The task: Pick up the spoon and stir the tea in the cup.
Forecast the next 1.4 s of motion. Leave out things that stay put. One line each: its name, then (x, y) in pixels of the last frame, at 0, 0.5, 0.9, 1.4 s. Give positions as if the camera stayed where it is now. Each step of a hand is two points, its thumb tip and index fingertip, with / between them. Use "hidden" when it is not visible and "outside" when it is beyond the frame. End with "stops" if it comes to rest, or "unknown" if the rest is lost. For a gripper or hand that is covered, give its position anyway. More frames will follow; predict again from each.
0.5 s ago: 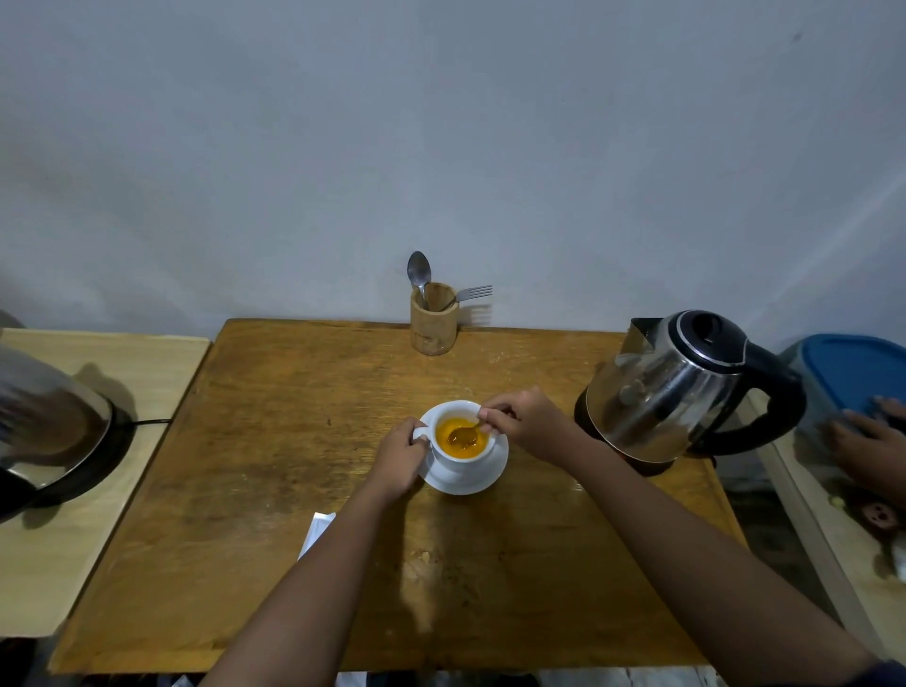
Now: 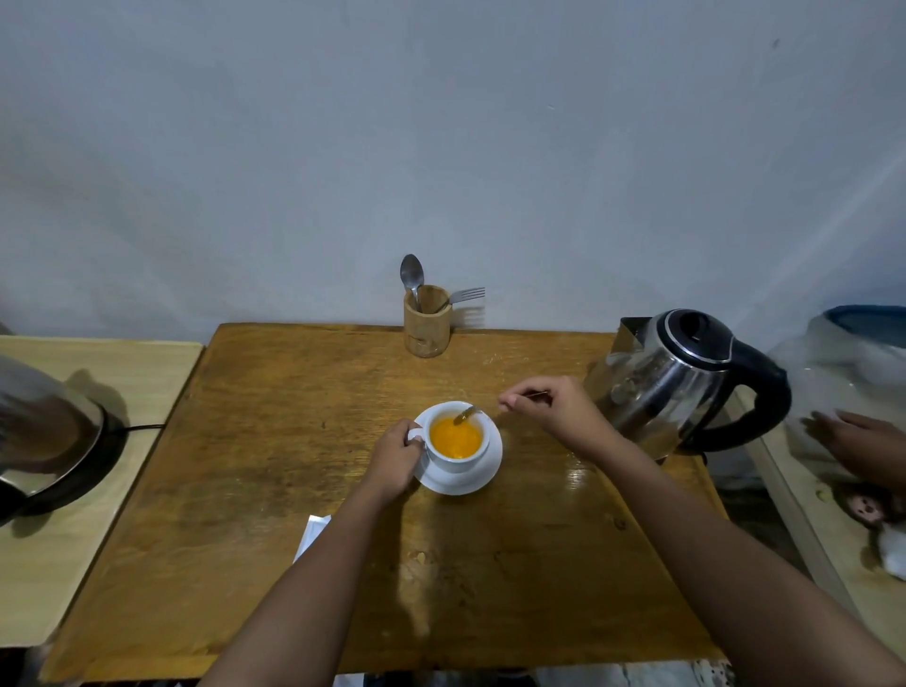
small metal teaspoon: (487, 405) (500, 400) (543, 392) (535, 441)
right hand: (508, 398)/(499, 400) (541, 382)/(527, 387) (569, 392)/(555, 390) (531, 492)/(531, 457)

